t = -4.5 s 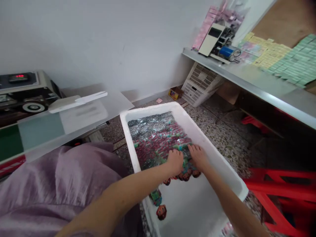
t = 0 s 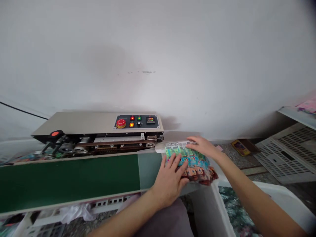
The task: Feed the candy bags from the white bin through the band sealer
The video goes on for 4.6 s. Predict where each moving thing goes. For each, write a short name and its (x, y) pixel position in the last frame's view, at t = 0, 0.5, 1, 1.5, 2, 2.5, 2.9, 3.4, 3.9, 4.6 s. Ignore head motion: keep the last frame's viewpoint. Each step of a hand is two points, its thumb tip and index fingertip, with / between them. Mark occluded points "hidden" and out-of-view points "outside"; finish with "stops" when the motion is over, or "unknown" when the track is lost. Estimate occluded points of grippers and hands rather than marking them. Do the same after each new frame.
cartoon candy bag: hidden (162, 164) (155, 166) (109, 171) (109, 171) (109, 171) hidden hidden hidden hidden
pair of cartoon candy bags: hidden hidden hidden (161, 166) (134, 166) (78, 175) (78, 175) hidden hidden hidden
cartoon candy bag: hidden hidden hidden hidden hidden hidden hidden (165, 164) (163, 165) (160, 171)
left hand: (187, 179)/(187, 162) (166, 176)/(169, 163) (161, 175)/(162, 159) (168, 173)/(168, 158) (156, 169)/(157, 156) (150, 197)/(154, 183) (165, 173)/(168, 160) (165, 174)/(169, 160) (161, 166)/(159, 152) (163, 161)/(160, 163)
right hand: (187, 146)/(185, 139) (175, 164)/(175, 153) (168, 166)/(168, 155) (172, 165)/(171, 154) (169, 164)/(168, 153) (164, 166)/(164, 154) (172, 166)/(173, 155) (169, 149)/(169, 147) (168, 148)/(167, 148) (165, 150)/(166, 151)

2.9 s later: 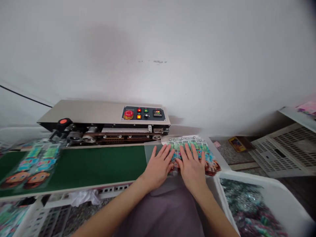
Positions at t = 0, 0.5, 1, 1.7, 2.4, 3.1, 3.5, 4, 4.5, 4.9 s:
cartoon candy bag: hidden (172, 155) (170, 156) (170, 161) (169, 158) (163, 158) (132, 158) (132, 158) (132, 158) hidden
cartoon candy bag: hidden hidden hidden hidden hidden hidden (170, 156) (171, 156) (144, 157) (103, 163)
left hand: (172, 164)/(174, 151) (171, 164)/(175, 152) (167, 157)/(165, 144) (172, 152)/(168, 154) (171, 162)/(172, 150) (166, 162)/(167, 150) (165, 162)/(165, 151) (176, 169)/(175, 154) (160, 163)/(158, 152) (169, 168)/(170, 156)
right hand: (179, 157)/(179, 147) (176, 142)/(174, 139) (175, 141)/(173, 141) (174, 142)/(174, 143) (181, 145)/(179, 141) (179, 158)/(179, 147) (172, 156)/(172, 147) (178, 145)/(171, 140) (172, 155)/(174, 144) (174, 154)/(174, 148)

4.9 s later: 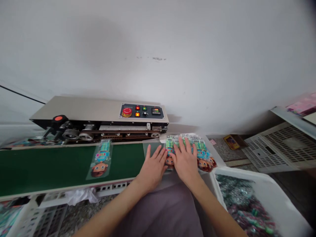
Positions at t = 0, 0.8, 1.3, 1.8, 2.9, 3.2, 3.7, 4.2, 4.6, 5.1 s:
cartoon candy bag: hidden hidden (167, 157) (162, 155) (141, 156) (109, 159) (109, 159) hidden hidden hidden
cartoon candy bag: (170, 153) (169, 153) (189, 159) (177, 183) (172, 172) (174, 148) (164, 155) (165, 157) (162, 157) (135, 153)
left hand: (168, 165)/(169, 153) (166, 164)/(170, 152) (172, 162)/(174, 150) (169, 161)/(169, 147) (155, 156)/(154, 145) (161, 155)/(162, 146) (170, 151)/(168, 150) (165, 160)/(171, 149) (167, 157)/(167, 145) (155, 155)/(155, 144)
right hand: (172, 152)/(173, 145) (172, 137)/(171, 139) (199, 140)/(199, 132) (175, 160)/(176, 159) (176, 154)/(179, 153) (176, 142)/(178, 143) (175, 142)/(176, 142) (171, 135)/(167, 137) (178, 155)/(179, 146) (171, 151)/(171, 142)

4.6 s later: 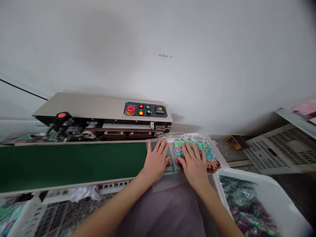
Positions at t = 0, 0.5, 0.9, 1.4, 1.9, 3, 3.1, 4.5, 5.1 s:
cartoon candy bag: (165, 157) (138, 153) (91, 157) (91, 157) hidden hidden hidden hidden hidden
cartoon candy bag: hidden hidden (171, 154) (168, 154) (149, 155) (15, 150) hidden hidden hidden
cartoon candy bag: hidden hidden hidden (184, 156) (117, 159) (117, 159) (117, 159) hidden hidden
cartoon candy bag: hidden hidden hidden hidden hidden (175, 156) (174, 156) (15, 160) hidden
cartoon candy bag: hidden hidden hidden hidden hidden hidden hidden (166, 155) (125, 157)
cartoon candy bag: hidden hidden hidden hidden hidden hidden hidden (169, 155) (129, 157)
left hand: (170, 157)/(170, 145) (159, 154)/(158, 143) (176, 160)/(176, 149) (172, 159)/(174, 148) (164, 154)/(167, 144) (177, 159)/(177, 148) (175, 159)/(175, 148) (166, 160)/(166, 148) (114, 156)/(112, 147)
right hand: (182, 155)/(183, 146) (175, 152)/(175, 142) (184, 153)/(184, 144) (179, 156)/(178, 145) (174, 154)/(176, 146) (182, 155)/(181, 146) (181, 155)/(179, 146) (175, 149)/(175, 141) (175, 149)/(175, 141)

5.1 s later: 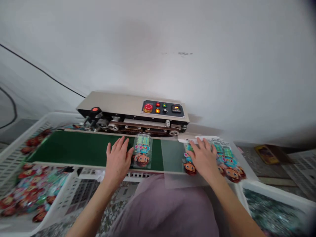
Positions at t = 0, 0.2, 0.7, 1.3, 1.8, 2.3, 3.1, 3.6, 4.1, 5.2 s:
cartoon candy bag: (141, 151) (123, 150) (74, 145) (84, 201) (159, 212) (171, 185) (130, 198) (124, 199) (129, 212) (188, 161)
cartoon candy bag: (144, 151) (127, 150) (79, 144) (126, 179) (165, 169) (192, 162) (178, 156) (175, 155) (131, 151) hidden
left hand: (132, 148)/(130, 140) (121, 144)/(114, 139) (81, 138)/(70, 140) (124, 176)/(128, 165) (170, 168)/(159, 175) (172, 162)/(161, 167) (143, 173)/(138, 180) (136, 175)/(134, 179) (148, 174)/(146, 179) (187, 163)/(189, 149)
right hand: (190, 149)/(191, 142) (191, 149)/(191, 143) (190, 154)/(190, 147) (133, 171)/(136, 168) unknown

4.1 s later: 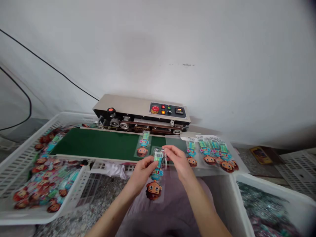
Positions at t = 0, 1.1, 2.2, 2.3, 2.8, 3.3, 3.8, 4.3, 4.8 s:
stack of cartoon candy bags: (217, 155) (217, 155) (217, 155) (217, 155) (217, 155) (210, 152) (211, 151) (206, 152) (210, 152)
cartoon candy bag: (156, 175) (193, 146) (130, 136) (130, 136) hidden hidden hidden hidden hidden
cartoon candy bag: (192, 153) (192, 153) (189, 150) (188, 150) (165, 145) (127, 142) (127, 142) hidden hidden
cartoon candy bag: hidden hidden hidden hidden (192, 149) (184, 149) (158, 146) (120, 142) (120, 142)
cartoon candy bag: hidden hidden hidden hidden hidden hidden (193, 149) (177, 148) (137, 144)
cartoon candy bag: hidden hidden hidden hidden hidden hidden hidden (190, 149) (181, 148)
left hand: (160, 161)/(157, 167) (189, 157)/(191, 146) (190, 160)/(189, 149) (192, 159)/(191, 148) (179, 150)/(176, 140) (193, 156)/(193, 145) (185, 151)/(183, 142) (182, 155)/(183, 145) (187, 154)/(187, 144)
right hand: (167, 148)/(163, 149) (193, 135)/(188, 136) (193, 142)/(186, 137) (197, 144)/(192, 136) (191, 151)/(193, 144) (202, 149)/(206, 141) (199, 146)/(199, 139) (190, 150)/(193, 142) (190, 148)/(193, 140)

